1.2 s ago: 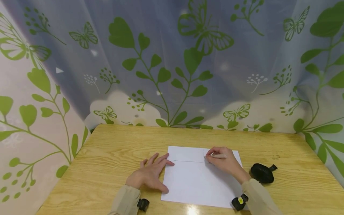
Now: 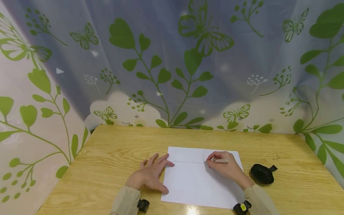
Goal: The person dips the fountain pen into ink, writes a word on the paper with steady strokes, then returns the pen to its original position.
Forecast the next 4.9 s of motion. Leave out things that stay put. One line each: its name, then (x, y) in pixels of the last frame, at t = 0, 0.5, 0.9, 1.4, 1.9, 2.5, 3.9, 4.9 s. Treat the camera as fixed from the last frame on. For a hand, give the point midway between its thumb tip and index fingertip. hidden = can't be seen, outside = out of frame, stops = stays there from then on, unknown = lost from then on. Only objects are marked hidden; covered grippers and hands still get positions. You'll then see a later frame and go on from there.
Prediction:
beige fountain pen: (217, 161) (217, 162) (217, 164) (217, 164) (217, 165) (217, 167) (215, 172) (213, 176)
right hand: (205, 159) (205, 161) (205, 162) (205, 163) (205, 164) (204, 166) (202, 171) (201, 174)

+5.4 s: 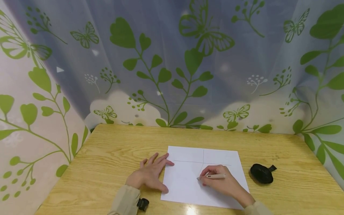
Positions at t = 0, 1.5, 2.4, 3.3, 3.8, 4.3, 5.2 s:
beige fountain pen: (212, 177) (205, 182) (200, 187) (214, 169) (218, 164) stops
right hand: (199, 174) (192, 181) (186, 186) (199, 165) (205, 160) stops

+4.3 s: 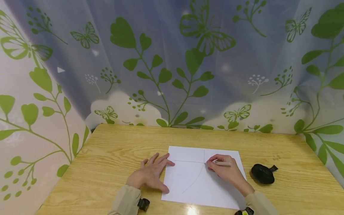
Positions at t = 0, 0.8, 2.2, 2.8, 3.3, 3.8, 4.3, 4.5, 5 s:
beige fountain pen: (219, 164) (218, 164) (220, 169) (221, 170) (222, 172) (224, 174) (225, 177) (226, 178) (228, 179)
right hand: (206, 160) (205, 160) (207, 166) (208, 167) (209, 169) (210, 171) (212, 173) stops

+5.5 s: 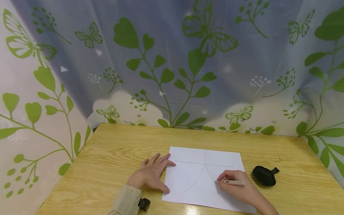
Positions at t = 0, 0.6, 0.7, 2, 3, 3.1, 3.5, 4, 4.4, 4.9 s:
beige fountain pen: (230, 182) (233, 185) (233, 185) (237, 190) (240, 193) (240, 193) (242, 195) (243, 195) (246, 194) (256, 189)
right hand: (215, 179) (216, 181) (217, 181) (221, 187) (225, 190) (225, 190) (225, 191) (226, 192) (228, 188) (235, 178)

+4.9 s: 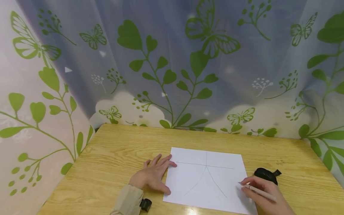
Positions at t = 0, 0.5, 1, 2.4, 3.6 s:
beige fountain pen: (257, 191) (263, 180) (264, 176) (285, 177) (281, 185)
right hand: (237, 180) (245, 171) (253, 169) (281, 178) (273, 180)

